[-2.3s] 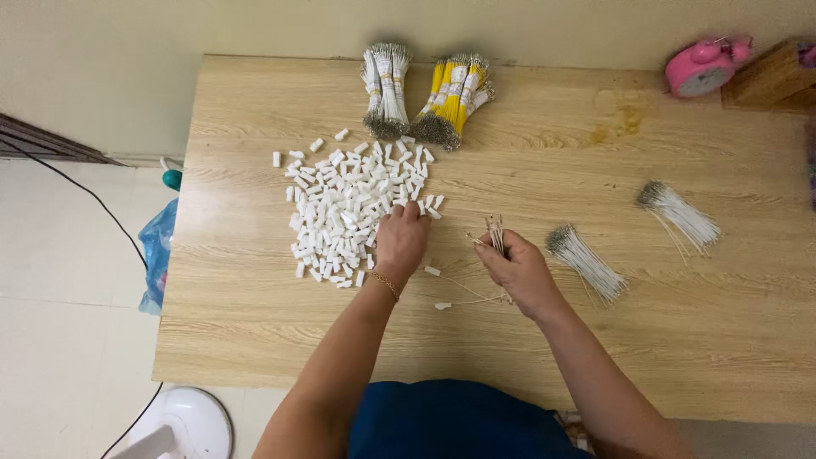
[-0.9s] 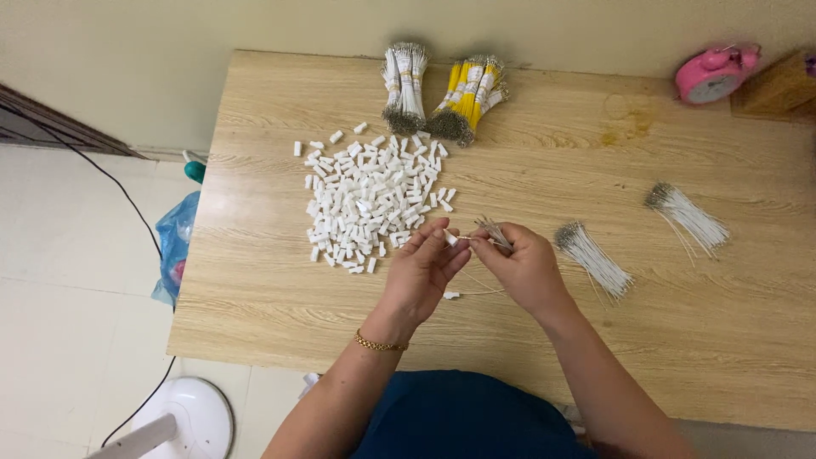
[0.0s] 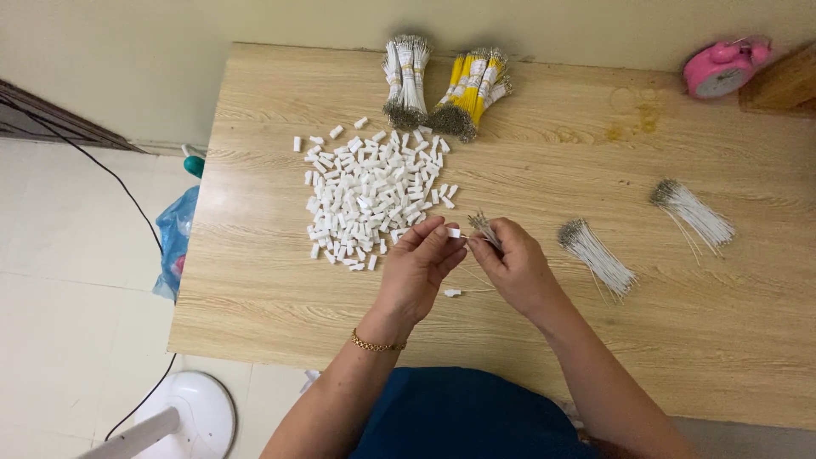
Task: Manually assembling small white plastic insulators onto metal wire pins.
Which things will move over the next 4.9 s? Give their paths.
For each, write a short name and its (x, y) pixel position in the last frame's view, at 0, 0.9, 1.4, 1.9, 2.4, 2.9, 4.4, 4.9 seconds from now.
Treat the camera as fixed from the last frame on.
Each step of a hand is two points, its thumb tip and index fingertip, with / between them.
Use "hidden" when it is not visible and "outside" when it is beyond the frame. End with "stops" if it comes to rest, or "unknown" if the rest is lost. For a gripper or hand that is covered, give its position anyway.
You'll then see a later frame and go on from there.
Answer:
small bunch of white wires with metal pins: (486, 231) (537, 220) (511, 224) (502, 226) (496, 234) (494, 237) (518, 228) (523, 219)
white plastic insulator: hidden hidden hidden (459, 235) (461, 249) (454, 235) (459, 266) (459, 266)
left hand: (438, 230)/(441, 222) (449, 257)/(445, 254) (446, 218)/(449, 213) (454, 229)/(460, 220) (453, 235)/(462, 235) (438, 229)/(445, 225) (460, 203)/(455, 185) (460, 199)/(456, 199)
right hand: (472, 243)/(481, 243) (528, 227)/(527, 215) (501, 226)/(495, 229) (484, 234)/(486, 234) (475, 240)/(475, 237) (475, 242)/(477, 239) (511, 232)/(511, 240) (506, 220)/(501, 218)

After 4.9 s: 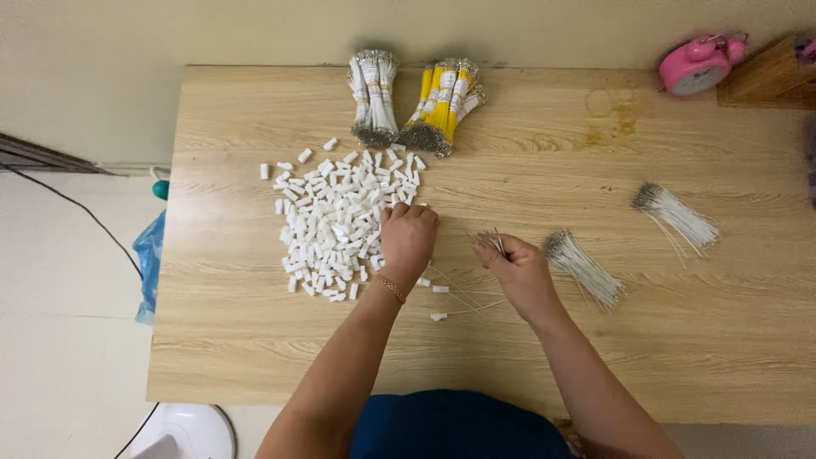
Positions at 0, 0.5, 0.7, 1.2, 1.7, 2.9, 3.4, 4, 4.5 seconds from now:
small bunch of white wires with metal pins: (496, 245) (497, 248) (497, 251) (465, 272) (463, 286) (435, 285) (533, 246) (501, 254) (468, 257)
left hand: (433, 221)/(429, 221) (420, 234)/(417, 225) (429, 245)/(426, 239) (423, 282)/(429, 265) (413, 288)/(419, 280) (416, 284)/(422, 283) (429, 276)/(424, 273) (421, 236)/(411, 226) (418, 268)/(424, 252)
right hand: (479, 248)/(474, 244) (479, 255)/(478, 252) (475, 256)/(475, 253) (448, 280)/(454, 272) (447, 295)/(451, 284) (430, 293)/(441, 296) (526, 248)/(526, 245) (481, 264)/(482, 262) (451, 265)/(448, 264)

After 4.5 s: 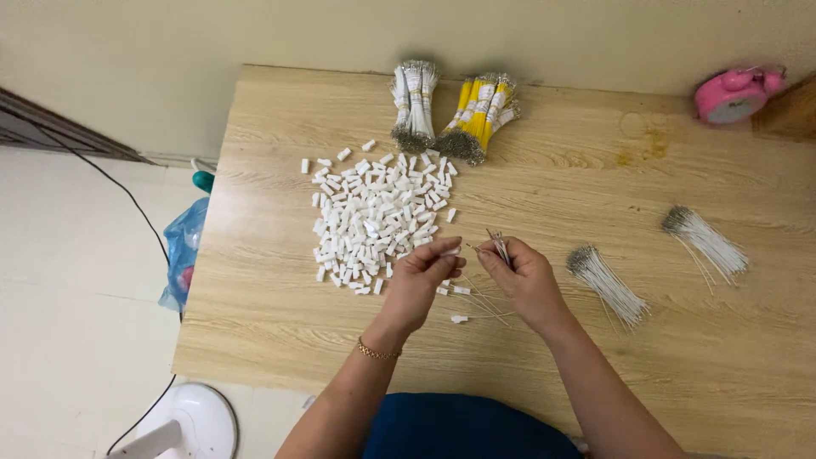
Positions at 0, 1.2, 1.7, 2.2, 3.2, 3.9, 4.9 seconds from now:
small bunch of white wires with metal pins: (501, 250) (484, 274) (478, 273) (469, 285) (521, 247) (487, 273) (473, 282)
white plastic insulator: (453, 251) (447, 272) (453, 275) (456, 289) (449, 282) hidden hidden
white plastic insulator: hidden hidden hidden hidden (465, 214) (444, 264) (455, 278)
left hand: (451, 258)/(458, 244) (440, 274)/(445, 264) (442, 273)/(450, 266) (449, 288)/(452, 286) (466, 217)/(469, 213) (429, 259)/(432, 252) (443, 274)/(447, 268)
right hand: (485, 256)/(481, 256) (469, 279)/(473, 274) (468, 280)/(474, 277) (465, 292)/(469, 293) (504, 257)/(500, 252) (469, 277)/(473, 273) (462, 283)/(472, 284)

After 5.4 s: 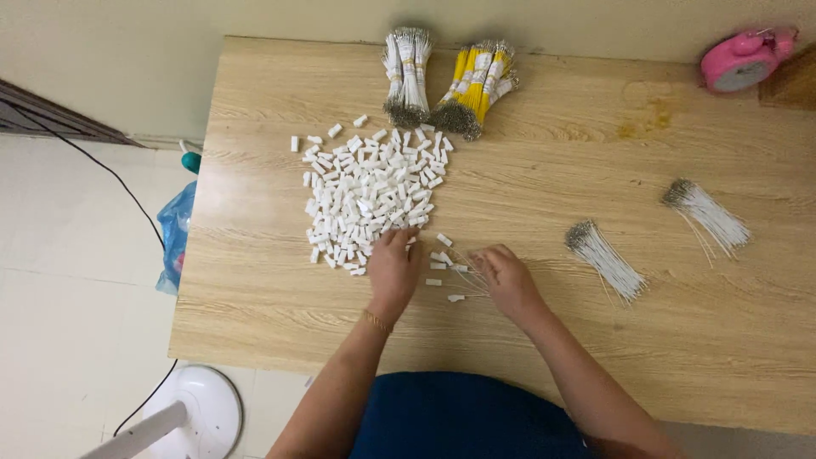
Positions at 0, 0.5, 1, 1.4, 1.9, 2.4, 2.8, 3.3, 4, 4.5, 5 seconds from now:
small bunch of white wires with metal pins: (482, 266) (498, 246) (482, 245) (469, 255) (466, 260) (472, 257) (467, 259) (458, 271) (466, 269) (488, 253) (479, 277)
white plastic insulator: hidden hidden (443, 241) (439, 252) (440, 263) (440, 261) (440, 263) (438, 275) hidden hidden hidden
white plastic insulator: hidden hidden hidden hidden hidden hidden hidden hidden hidden (436, 250) (439, 269)
left hand: (415, 244)/(415, 232) (429, 228)/(432, 215) (447, 250)/(449, 238) (446, 260)/(450, 247) (447, 269)/(447, 259) (445, 268)/(448, 255) (446, 269)/(448, 260) (439, 283)/(436, 267) (411, 254)/(412, 252) (430, 255)/(437, 250) (436, 280)/(440, 266)
right hand: (478, 262)/(475, 256) (478, 251)/(476, 245) (466, 249)/(473, 241) (457, 260)/(461, 251) (459, 265)/(465, 268) (456, 264)/(456, 262) (455, 265)/(460, 263) (458, 278)/(454, 272) (459, 275)/(456, 264) (466, 262)/(464, 259) (468, 286)/(469, 277)

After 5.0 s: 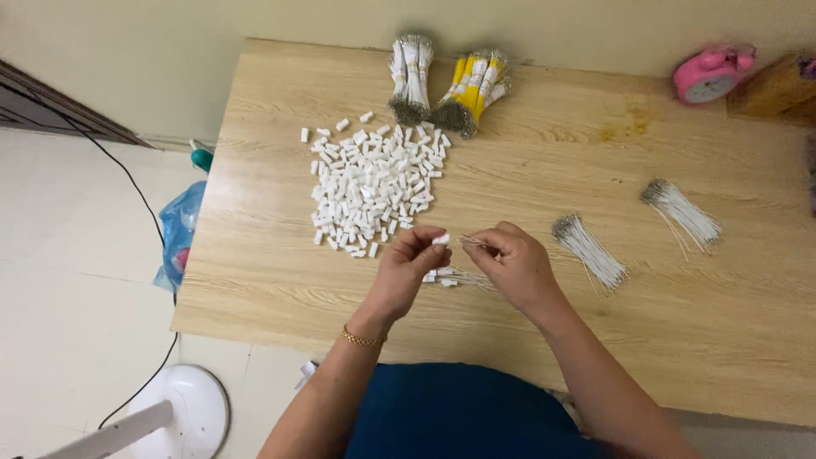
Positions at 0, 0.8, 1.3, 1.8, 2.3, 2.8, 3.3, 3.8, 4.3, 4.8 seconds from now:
small bunch of white wires with metal pins: (478, 242) (472, 239) (477, 230) (479, 229) (461, 230) (467, 224) (456, 245) (458, 258) (463, 225) (480, 222)
white plastic insulator: hidden hidden hidden hidden hidden hidden hidden hidden (432, 215) (452, 220)
left hand: (438, 248)/(441, 236) (430, 236)/(435, 225) (434, 232)/(439, 218) (442, 232)/(451, 221) (432, 233)/(438, 223) (440, 230)/(444, 221) (435, 252)/(439, 247) (413, 223)/(419, 215) (432, 220)/(435, 215) (447, 222)/(453, 220)
right hand: (468, 250)/(468, 243) (466, 247)/(463, 235) (465, 238)/(470, 235) (464, 236)/(472, 230) (451, 232)/(457, 236) (456, 230)/(459, 233) (456, 249)/(461, 250) (458, 266)/(448, 256) (459, 231)/(458, 230) (463, 226)/(461, 225)

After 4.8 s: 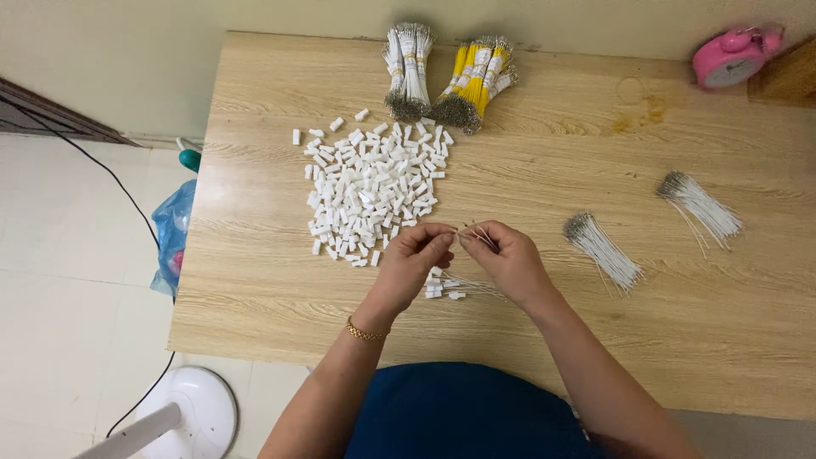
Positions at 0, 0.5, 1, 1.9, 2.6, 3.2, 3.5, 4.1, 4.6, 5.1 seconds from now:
small bunch of white wires with metal pins: (482, 237) (479, 239) (473, 235) (463, 257) (478, 241) (475, 236) (474, 234) (470, 239) (468, 246) (459, 261)
white plastic insulator: (453, 235) (445, 237) (449, 236) (437, 260) hidden hidden hidden hidden hidden hidden
white plastic insulator: hidden hidden hidden hidden (440, 229) (445, 230) (446, 229) (446, 231) (450, 239) (440, 257)
left hand: (447, 238)/(453, 234) (433, 234)/(441, 231) (435, 232)/(444, 232) (409, 229)/(414, 221) (439, 230)/(442, 218) (433, 228)/(434, 218) (433, 227)/(435, 219) (434, 228)/(434, 221) (437, 236)/(438, 233) (413, 237)/(405, 226)
right hand: (464, 243)/(462, 240) (465, 246)/(468, 240) (464, 242)/(468, 237) (464, 263)/(458, 252) (461, 244)/(463, 242) (464, 243)/(465, 237) (466, 240)/(468, 234) (463, 241)/(465, 233) (458, 247)/(463, 239) (458, 264)/(454, 257)

